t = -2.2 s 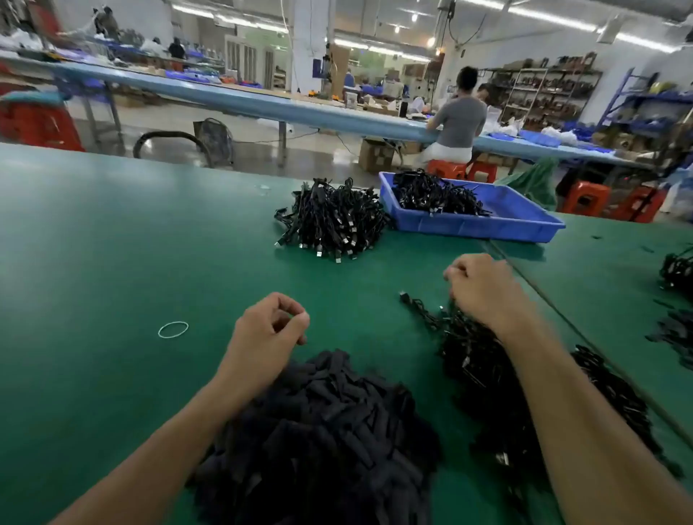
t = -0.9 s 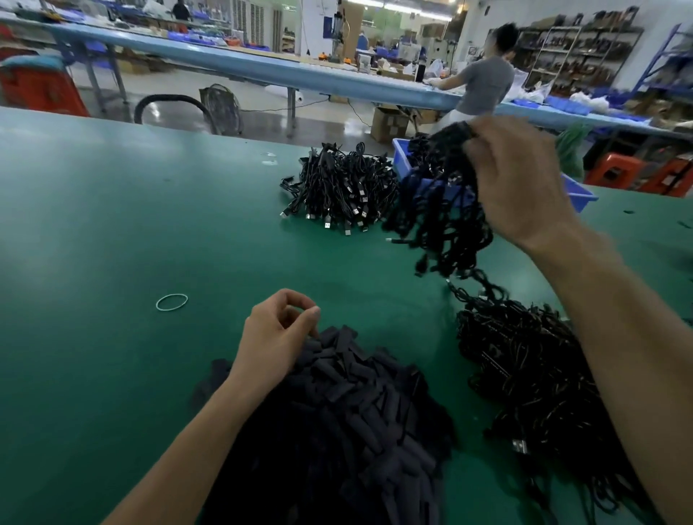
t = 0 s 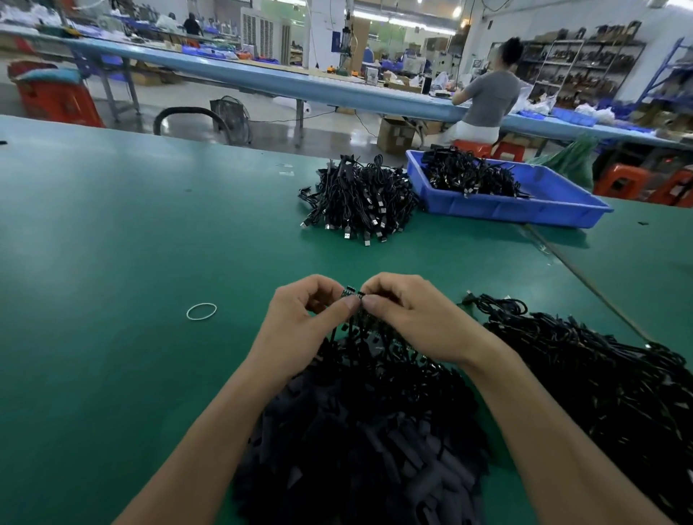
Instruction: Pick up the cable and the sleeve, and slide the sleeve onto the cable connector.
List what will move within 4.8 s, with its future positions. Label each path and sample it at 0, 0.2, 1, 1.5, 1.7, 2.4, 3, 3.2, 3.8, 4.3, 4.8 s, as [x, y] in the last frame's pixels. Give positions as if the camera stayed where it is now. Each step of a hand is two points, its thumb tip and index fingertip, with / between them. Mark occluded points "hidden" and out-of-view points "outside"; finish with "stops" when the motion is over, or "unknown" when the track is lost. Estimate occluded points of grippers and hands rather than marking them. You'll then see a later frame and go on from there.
bunch of black cables on a green circuit strip: [384, 355] [384, 356] [448, 285] [451, 313] [411, 329] stops
coiled black USB cable: hidden hidden [277, 283] [302, 280] [297, 310] [229, 359] [237, 366] [238, 363] [243, 361] [250, 357] [243, 362]
short black sleeve: hidden hidden hidden hidden hidden [349, 364] [368, 367] [370, 366] [368, 367] [366, 371] [367, 377]
left hand: [357, 298]/[349, 300] [354, 300]/[351, 308] [250, 206]/[250, 213] [294, 284]/[306, 259] [305, 312]/[309, 308] [324, 347]/[328, 343] [330, 361]/[334, 351] [331, 361]/[336, 354] [333, 358]/[340, 358] [338, 376]/[335, 365] [340, 372]/[327, 367]
right hand: [359, 298]/[356, 308] [354, 302]/[353, 311] [455, 205]/[454, 209] [368, 311]/[374, 310] [352, 343]/[349, 328] [355, 361]/[352, 370] [354, 374]/[353, 347] [355, 372]/[350, 350] [350, 373]/[349, 346] [352, 384]/[355, 367] [350, 388]/[355, 370]

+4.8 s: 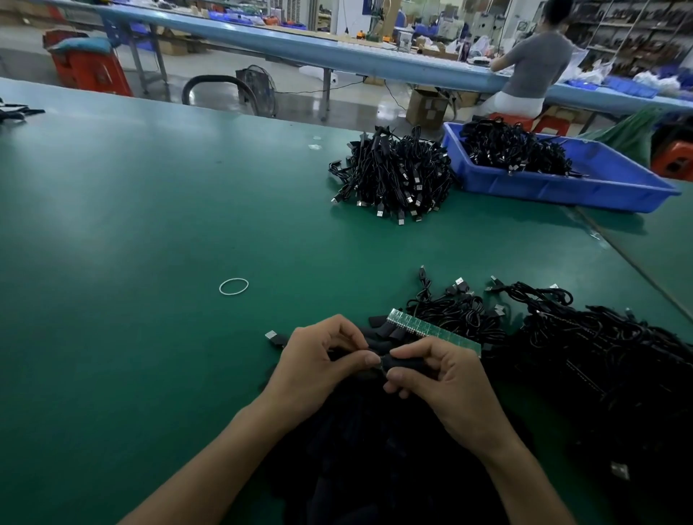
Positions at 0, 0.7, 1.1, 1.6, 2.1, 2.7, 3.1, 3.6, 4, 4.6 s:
coiled black USB cable: [277, 341] [287, 332] [290, 332] [293, 334] stops
left hand: [377, 357]/[363, 352] [384, 356]/[369, 357] [373, 352]/[365, 364] [376, 360]/[371, 372] [373, 362]/[370, 375] [372, 360]/[367, 374] stops

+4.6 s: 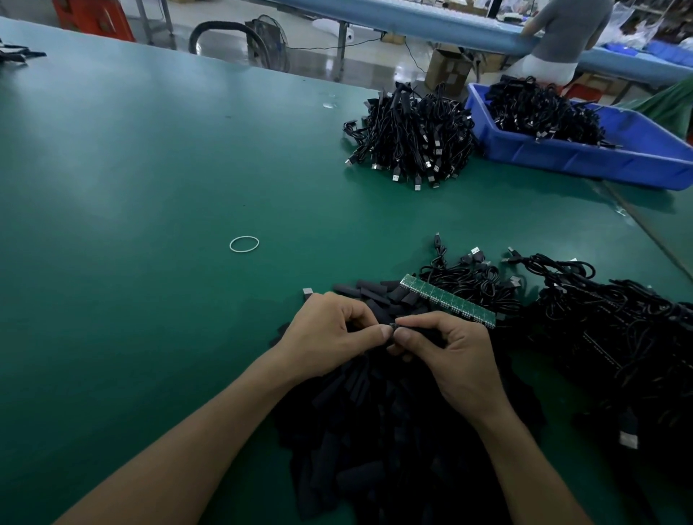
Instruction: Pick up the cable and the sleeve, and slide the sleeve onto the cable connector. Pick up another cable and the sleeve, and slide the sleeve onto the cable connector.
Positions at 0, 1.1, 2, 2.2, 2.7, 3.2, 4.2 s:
bunch of black cables on a green circuit strip: [465, 286] [465, 286] [465, 286] [465, 286] [456, 278] [474, 299] [485, 280]
coiled black USB cable: [309, 293] [309, 295] [371, 307] [343, 238] [313, 236] stops
short black sleeve: [412, 332] [406, 309] [430, 287] [374, 197] [306, 203] stops
left hand: [389, 328]/[374, 340] [381, 318]/[381, 336] [397, 319]/[389, 302] [365, 241]/[349, 261] [376, 229]/[373, 218] [437, 262]/[434, 267] [354, 228]/[364, 198]
right hand: [395, 334]/[395, 323] [403, 322]/[419, 288] [448, 287]/[450, 282] [416, 285]/[422, 257] [434, 268]/[423, 269] [442, 270]/[438, 269] [384, 291]/[387, 283]

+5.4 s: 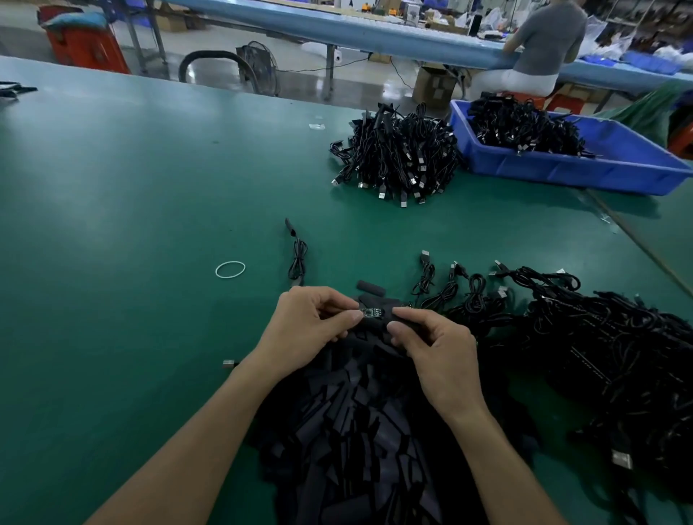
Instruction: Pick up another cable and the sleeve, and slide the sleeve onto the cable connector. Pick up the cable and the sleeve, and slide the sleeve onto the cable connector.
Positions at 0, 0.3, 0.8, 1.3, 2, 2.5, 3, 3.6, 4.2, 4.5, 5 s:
coiled black USB cable: [346, 312] [347, 315] [349, 316] [345, 310] [343, 309] [344, 316] [344, 321] [343, 318] [346, 321] [346, 306] [304, 237]
short black sleeve: [405, 320] [404, 322] [403, 321] [397, 320] [395, 318] [398, 320] [397, 323] [382, 311] [376, 300] [389, 288] [335, 208]
left hand: [359, 315]/[357, 310] [361, 317]/[359, 315] [361, 320]/[360, 318] [360, 310]/[360, 308] [369, 312]/[370, 310] [368, 316]/[362, 328] [365, 324]/[360, 335] [362, 318]/[359, 334] [365, 319]/[365, 334] [372, 316]/[368, 307] [324, 227]/[321, 231]
right hand: [389, 325]/[391, 309] [390, 322]/[392, 312] [384, 328]/[390, 308] [382, 327]/[384, 307] [383, 324]/[384, 308] [390, 324]/[388, 312] [386, 327]/[383, 316] [390, 308]/[403, 295] [375, 309]/[383, 281] [391, 288]/[402, 277] [403, 334]/[402, 303]

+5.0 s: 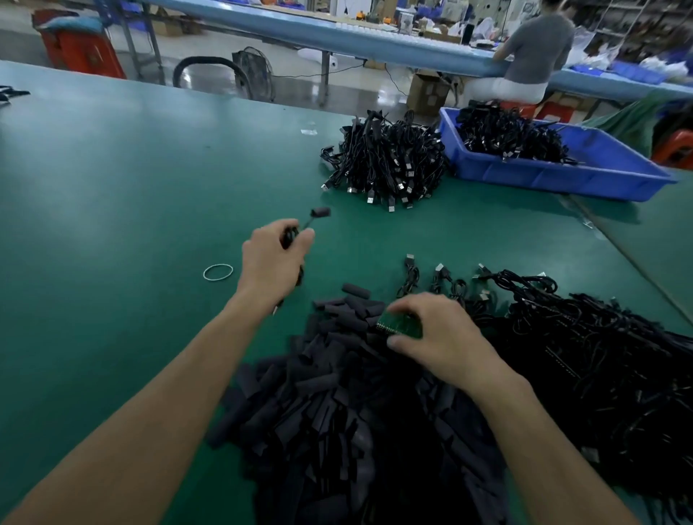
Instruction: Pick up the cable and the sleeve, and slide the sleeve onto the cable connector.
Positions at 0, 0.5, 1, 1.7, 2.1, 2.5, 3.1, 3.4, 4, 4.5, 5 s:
bunch of black cables on a green circuit strip: [444, 297] [422, 299] [441, 318] [465, 286] [463, 278] [434, 289] stops
coiled black USB cable: [290, 240] [296, 246] [301, 252] stops
short black sleeve: [321, 212] [304, 220] [290, 228] stops
coiled black USB cable: hidden hidden hidden [411, 275] [335, 218] [330, 282] [331, 294] [337, 292] stops
left hand: [309, 230]/[307, 234] [332, 245]/[326, 228] [410, 288]/[400, 291] [392, 221]/[398, 230] [328, 215]/[344, 208] [329, 283]/[332, 282] [340, 299]/[339, 295] [346, 297]/[344, 298] [353, 292]/[350, 295] [352, 292]/[348, 295] [353, 297]/[350, 297]
right hand: [385, 335]/[385, 304] [416, 290]/[403, 288] [412, 288]/[414, 283] [458, 242]/[464, 243] [411, 307]/[409, 305] [340, 333]/[351, 321] [381, 300]/[378, 278] [375, 303]/[378, 284] [384, 294]/[382, 285] [380, 294]/[383, 281] [377, 296]/[381, 280]

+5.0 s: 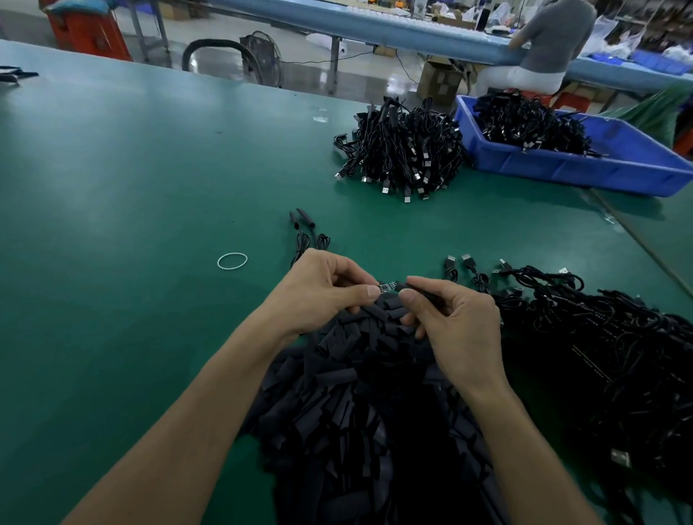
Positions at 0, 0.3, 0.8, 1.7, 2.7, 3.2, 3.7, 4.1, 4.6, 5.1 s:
bunch of black cables on a green circuit strip: [482, 286] [482, 286] [482, 286] [482, 286] [482, 286] [482, 286] [482, 286] [485, 295] [502, 320] [507, 316]
coiled black USB cable: [363, 285] [360, 290] [360, 292] [362, 296] [366, 293] [371, 295] [325, 223] [308, 231] [305, 239] [305, 239]
short black sleeve: [422, 294] [414, 298] [414, 302] [414, 303] [410, 280] [421, 279] [353, 199] [308, 212] stops
left hand: [375, 293]/[373, 292] [375, 303]/[378, 298] [381, 306]/[373, 294] [386, 303]/[382, 309] [384, 294]/[388, 300] [404, 304]/[398, 295] [333, 235]/[334, 236] [322, 239]/[306, 233] [448, 282]/[437, 282] [446, 275]/[447, 281]
right hand: [402, 292]/[405, 275] [400, 304]/[397, 287] [397, 306]/[395, 293] [404, 304]/[399, 293] [402, 287]/[426, 252] [425, 277]/[430, 264] [433, 308]/[439, 263] [445, 297]/[438, 289] [449, 292]/[456, 288] [458, 291]/[448, 286]

